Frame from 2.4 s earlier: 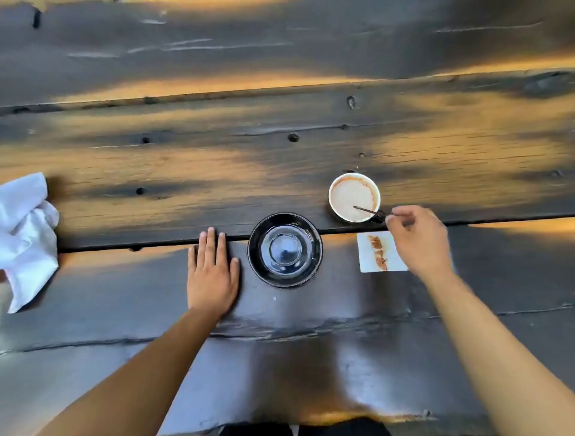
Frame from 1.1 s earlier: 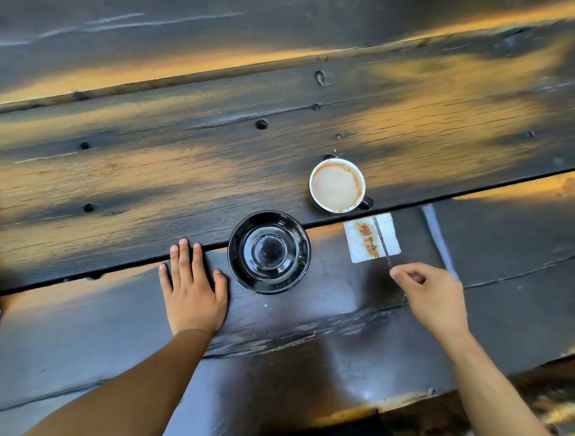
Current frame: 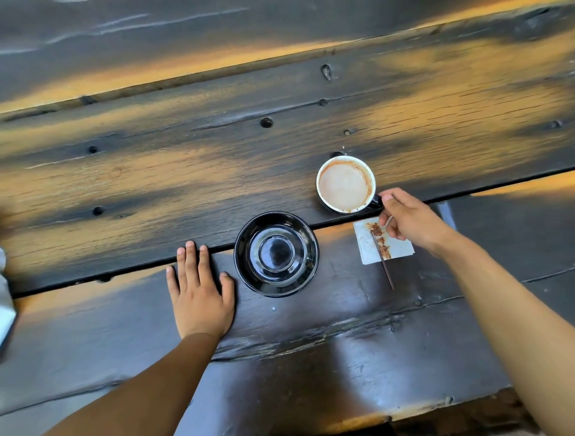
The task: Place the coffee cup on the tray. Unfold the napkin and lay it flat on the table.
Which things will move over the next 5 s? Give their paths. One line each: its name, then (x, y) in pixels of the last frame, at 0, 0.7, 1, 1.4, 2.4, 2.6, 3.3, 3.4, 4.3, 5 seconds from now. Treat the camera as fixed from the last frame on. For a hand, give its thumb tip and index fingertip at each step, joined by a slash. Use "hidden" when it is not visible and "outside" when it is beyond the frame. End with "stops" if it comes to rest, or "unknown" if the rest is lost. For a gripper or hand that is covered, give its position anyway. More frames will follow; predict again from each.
black coffee cup with white interior: (346, 184) (341, 187) (310, 211) (278, 250) stops
left hand: (219, 274)/(197, 248) (220, 274)/(198, 248) (220, 274)/(198, 248) (221, 273)/(198, 248) (221, 273)/(199, 249) (220, 273)/(198, 248) (221, 273)/(199, 249) (221, 273)/(199, 249) outside/(227, 413) outside
right hand: (384, 197)/(375, 204) (372, 204)/(372, 223) (346, 221)/(348, 244) (316, 247)/(324, 269) (312, 238)/(316, 253) (312, 240)/(316, 257) (321, 235)/(311, 240) (331, 241)/(317, 240) (332, 427)/(326, 376) outside

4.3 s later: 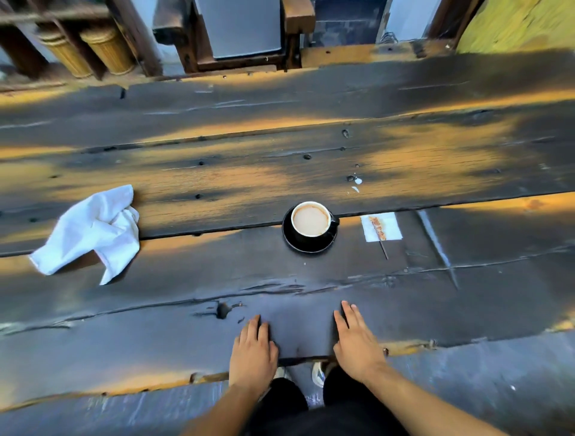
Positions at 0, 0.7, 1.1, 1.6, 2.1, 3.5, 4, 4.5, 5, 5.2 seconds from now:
white cloth napkin: (94, 231) (94, 231) (94, 231) (94, 231) (94, 231) (106, 233) (58, 217) (42, 252) (67, 282) (56, 261)
left hand: (271, 344)/(268, 327) (267, 429)/(264, 434) outside (164, 412)/(162, 421) (102, 425)/(100, 434) (54, 260)/(54, 267) outside outside outside outside
right hand: (342, 342)/(339, 311) (360, 400)/(366, 414) (351, 410)/(356, 424) (273, 410)/(273, 424) (227, 387)/(226, 399) (114, 272)/(110, 284) (117, 233)/(112, 229) (103, 248)/(107, 265) (134, 281)/(141, 291) (120, 227)/(125, 231)

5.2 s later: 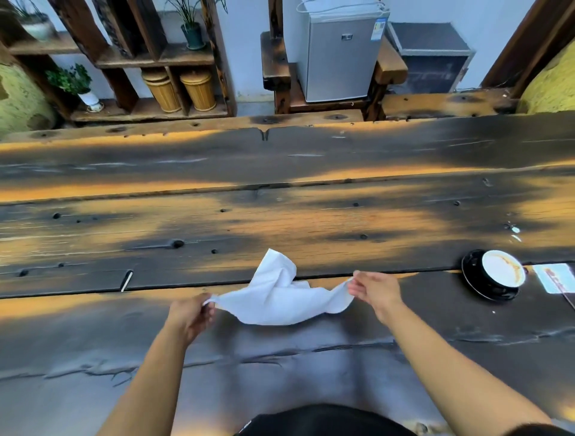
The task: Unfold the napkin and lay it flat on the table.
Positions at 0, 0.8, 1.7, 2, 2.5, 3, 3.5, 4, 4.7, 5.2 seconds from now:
white cloth napkin: (277, 297) (283, 208) (288, 287) stops
left hand: (211, 289)/(213, 293) (195, 253)/(198, 256) (211, 354)/(209, 361) (217, 321)/(210, 318) (234, 264)/(230, 249) (236, 263)/(229, 245) (237, 263)/(230, 244) (236, 262)/(230, 244) (236, 262)/(231, 244) (235, 258)/(226, 240)
right hand: (355, 269)/(353, 273) (379, 228)/(378, 219) (370, 346)/(368, 347) (342, 322)/(340, 315) (239, 256)/(240, 242) (252, 253)/(256, 238) (307, 242)/(315, 229) (288, 257)/(292, 243) (249, 281)/(249, 265) (323, 276)/(330, 259)

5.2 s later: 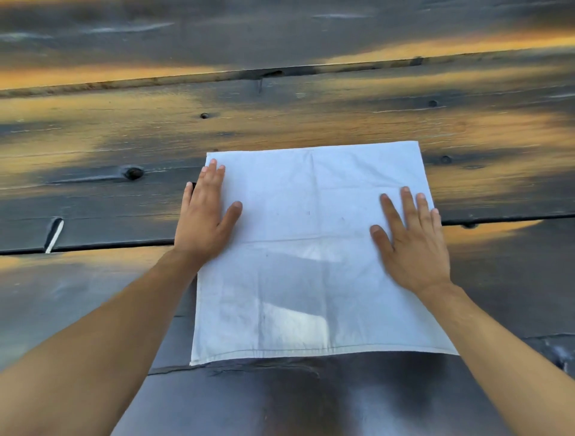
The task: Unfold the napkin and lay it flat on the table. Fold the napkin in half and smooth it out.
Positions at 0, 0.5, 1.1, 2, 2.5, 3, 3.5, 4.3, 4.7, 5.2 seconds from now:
white cloth napkin: (320, 241) (320, 241) (320, 241) (320, 241) (321, 240) (328, 250) (325, 212) (320, 208) (329, 202) (329, 202)
left hand: (231, 198)/(213, 166) (231, 282)/(215, 247) (234, 283)/(217, 244) (228, 293)/(216, 268) (207, 355)/(207, 342) (187, 284)/(187, 297) (202, 168)/(202, 180) (211, 167)/(206, 180) (212, 175)/(201, 169) (238, 198)/(225, 171)
right hand: (380, 227)/(390, 198) (245, 280)/(245, 248) (322, 259)/(336, 226) (421, 288)/(422, 264) (462, 345)/(453, 337) (490, 281)/(487, 294) (449, 169)/(439, 178) (432, 159)/(434, 169) (390, 170)/(414, 152) (251, 200)/(252, 175)

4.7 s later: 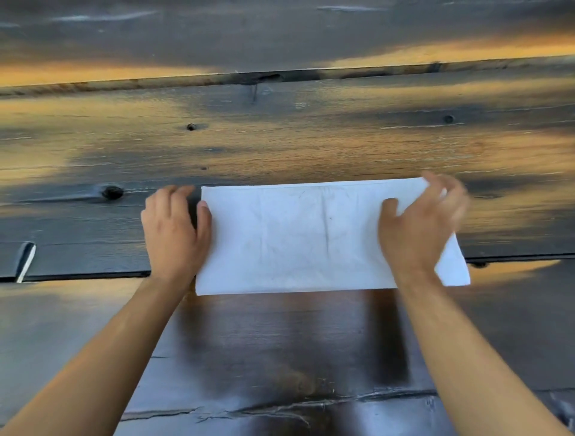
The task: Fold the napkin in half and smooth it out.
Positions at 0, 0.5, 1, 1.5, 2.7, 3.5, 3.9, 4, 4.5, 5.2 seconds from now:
white cloth napkin: (326, 236) (326, 236) (326, 236) (326, 236) (326, 236) (326, 236) (326, 236) (326, 236) (329, 238) (340, 279)
left hand: (198, 202)/(186, 193) (227, 226)/(213, 193) (231, 224)/(213, 191) (228, 225)/(213, 192) (228, 224)/(214, 191) (228, 225)/(213, 191) (231, 225)/(214, 191) (232, 225)/(214, 190) (236, 275)/(221, 233) (342, 426)/(364, 392)
right hand: (396, 202)/(425, 182) (241, 229)/(244, 199) (389, 213)/(415, 182) (243, 228)/(249, 196) (327, 252)/(336, 217) (255, 256)/(255, 222) (381, 242)/(393, 206) (385, 241)/(398, 204) (420, 263)/(434, 228) (378, 376)/(429, 356)

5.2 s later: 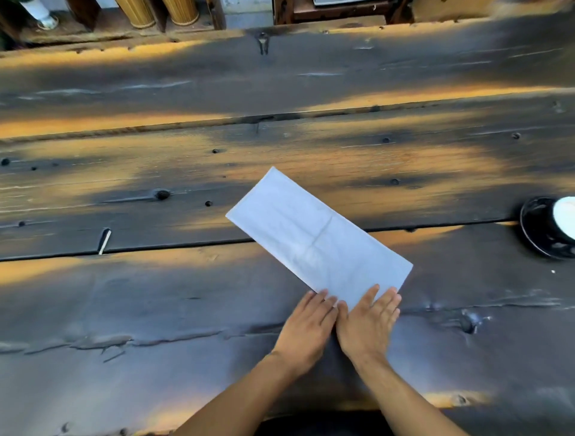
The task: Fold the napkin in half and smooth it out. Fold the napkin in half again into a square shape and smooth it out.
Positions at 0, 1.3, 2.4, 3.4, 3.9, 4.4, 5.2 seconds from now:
white cloth napkin: (316, 241) (305, 262) (297, 295) (295, 276) stops
left hand: (320, 333)/(334, 311) (320, 351)/(321, 349) (249, 302)/(253, 307) (246, 243)/(249, 254) (245, 245)/(242, 261) (262, 272)/(252, 250) (270, 267)/(250, 243)
right hand: (344, 304)/(379, 291) (337, 355)/(328, 350) (333, 277)/(331, 286) (318, 227)/(320, 234) (323, 223)/(331, 237) (263, 252)/(256, 239) (299, 260)/(306, 230)

